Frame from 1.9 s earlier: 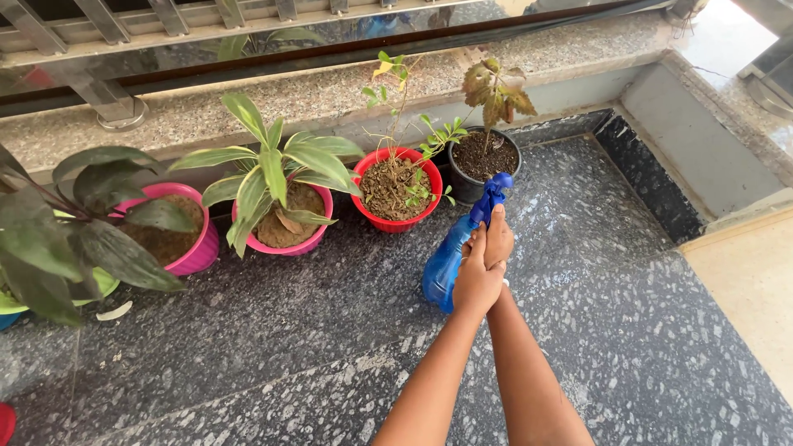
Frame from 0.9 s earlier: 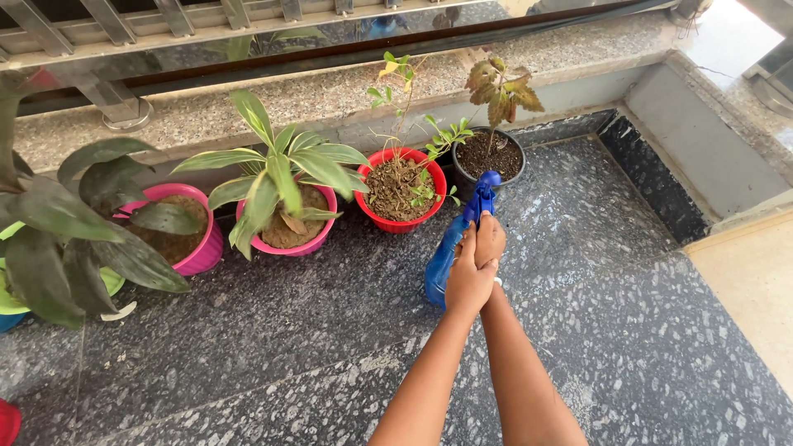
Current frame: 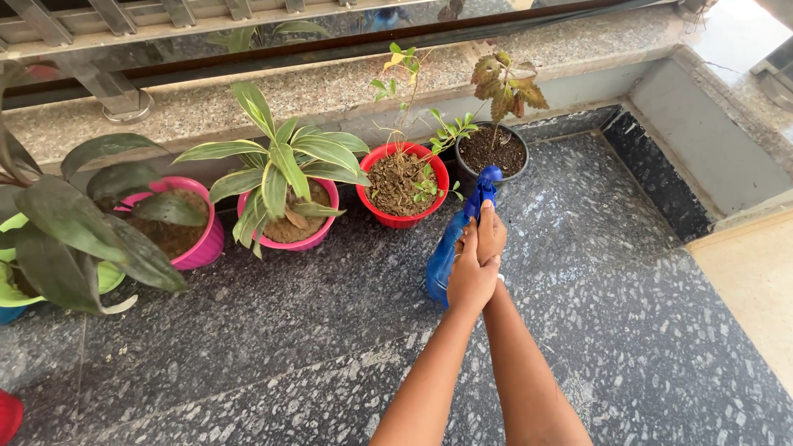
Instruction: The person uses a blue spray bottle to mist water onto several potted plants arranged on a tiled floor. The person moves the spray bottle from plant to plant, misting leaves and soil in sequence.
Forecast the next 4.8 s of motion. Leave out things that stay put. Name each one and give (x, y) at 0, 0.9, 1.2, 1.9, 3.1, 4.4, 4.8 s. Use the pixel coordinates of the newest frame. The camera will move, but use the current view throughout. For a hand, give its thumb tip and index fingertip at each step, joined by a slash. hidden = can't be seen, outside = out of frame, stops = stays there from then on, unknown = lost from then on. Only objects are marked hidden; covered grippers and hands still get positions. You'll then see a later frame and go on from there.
blue spray bottle: (455, 240) (453, 239) (452, 242) (452, 244) (454, 244) (391, 280) (385, 280)
left hand: (499, 258)/(470, 220) (496, 260)/(468, 222) (497, 261)/(470, 222) (498, 263)/(470, 223) (497, 264)/(469, 225) (450, 269)/(398, 242) (435, 269)/(388, 241)
right hand: (489, 202)/(474, 225) (488, 205)/(473, 224) (489, 205)/(476, 224) (491, 208)/(474, 229) (493, 210)/(475, 228) (426, 242)/(414, 257) (413, 243)/(405, 258)

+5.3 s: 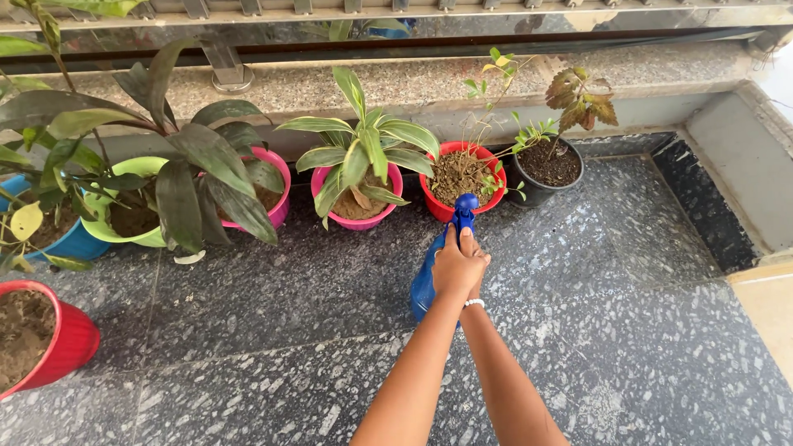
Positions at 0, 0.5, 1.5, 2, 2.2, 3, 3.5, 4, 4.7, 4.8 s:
left hand: (489, 257)/(447, 224) (488, 254)/(447, 225) (485, 244)/(449, 224) (476, 243)/(448, 225) (477, 242)/(448, 224) (477, 240)/(448, 224) (478, 241)/(448, 224) (478, 240)/(447, 223) (469, 239)/(435, 224) (459, 238)/(424, 228)
right hand: (459, 231)/(450, 242) (460, 231)/(454, 245) (463, 236)/(461, 244) (467, 237)/(461, 251) (466, 237)/(461, 253) (469, 235)/(456, 245) (474, 236)/(457, 240) (472, 235)/(458, 243) (455, 230)/(441, 239) (439, 230)/(435, 245)

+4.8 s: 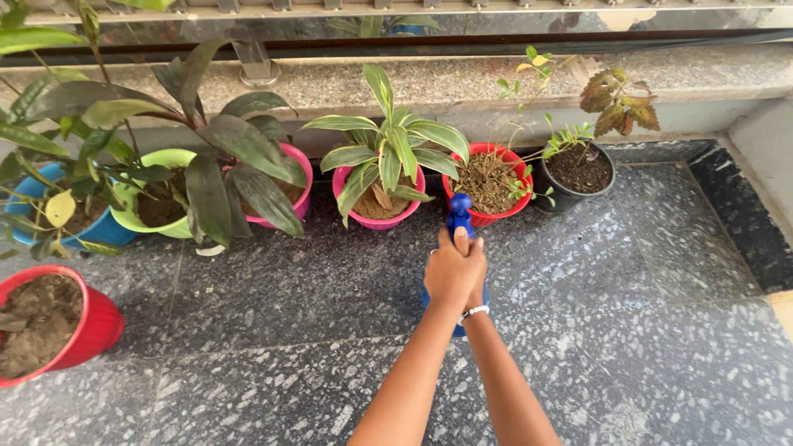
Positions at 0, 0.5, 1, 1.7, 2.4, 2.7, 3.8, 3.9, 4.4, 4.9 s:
blue spray bottle: (456, 266) (390, 265) stops
left hand: (481, 241)/(444, 228) (416, 237)/(379, 223) (413, 237)/(374, 222) (414, 239)/(371, 224) (384, 222)/(373, 220) (390, 230)/(380, 219) stops
right hand: (460, 231)/(454, 246) (399, 230)/(402, 242) (394, 231)/(391, 253) (391, 232)/(387, 253) (412, 228)/(386, 247) (411, 233)/(390, 244) (409, 230)/(389, 247) (409, 230)/(389, 247) (411, 233)/(392, 248) (413, 236)/(400, 242)

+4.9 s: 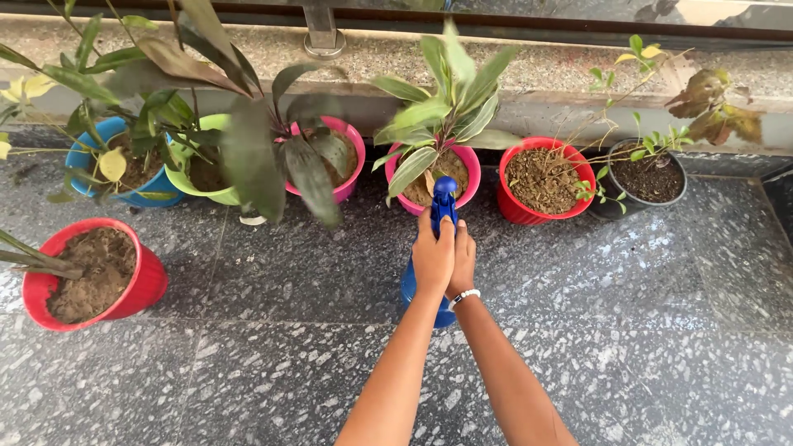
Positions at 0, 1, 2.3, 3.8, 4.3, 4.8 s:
blue spray bottle: (436, 253) (437, 253) (436, 253) (437, 253) (435, 254) (417, 254)
left hand: (446, 219)/(434, 207) (451, 219)/(433, 203) (451, 216)/(432, 205) (449, 218)/(434, 204) (448, 220)/(431, 204) (415, 203)/(401, 209)
right hand: (463, 227)/(447, 231) (463, 223)/(443, 236) (466, 226)/(447, 230) (464, 224)/(445, 235) (462, 226)/(444, 231) (432, 220)/(410, 235)

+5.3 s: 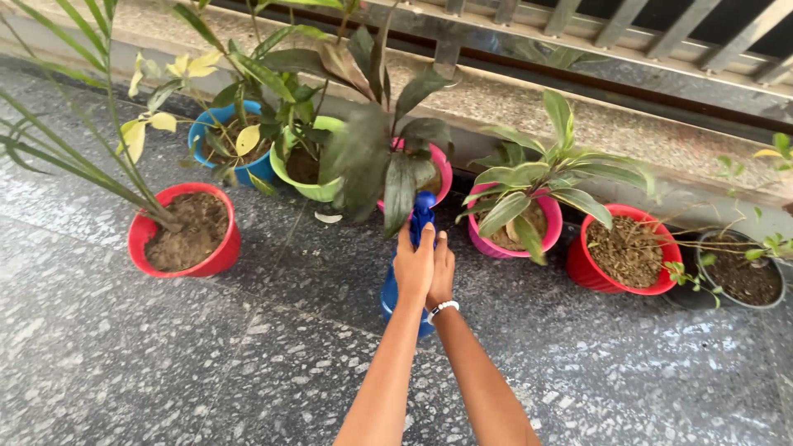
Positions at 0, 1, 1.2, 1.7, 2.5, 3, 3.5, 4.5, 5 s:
blue spray bottle: (415, 265) (411, 265) (411, 266) (412, 266) (411, 264) (410, 265) (409, 265) (377, 273) (333, 240)
left hand: (429, 226)/(408, 219) (417, 226)/(404, 221) (416, 233)/(403, 220) (418, 232)/(403, 221) (419, 232)/(403, 219) (417, 232)/(403, 220) (419, 230)/(402, 219) (377, 227)/(367, 227) (328, 200)/(318, 203)
right hand: (442, 236)/(420, 246) (428, 237)/(426, 237) (421, 240)/(431, 232) (430, 238)/(426, 235) (435, 232)/(414, 246) (434, 234)/(412, 245) (434, 234)/(411, 245) (398, 233)/(378, 244) (349, 207)/(329, 224)

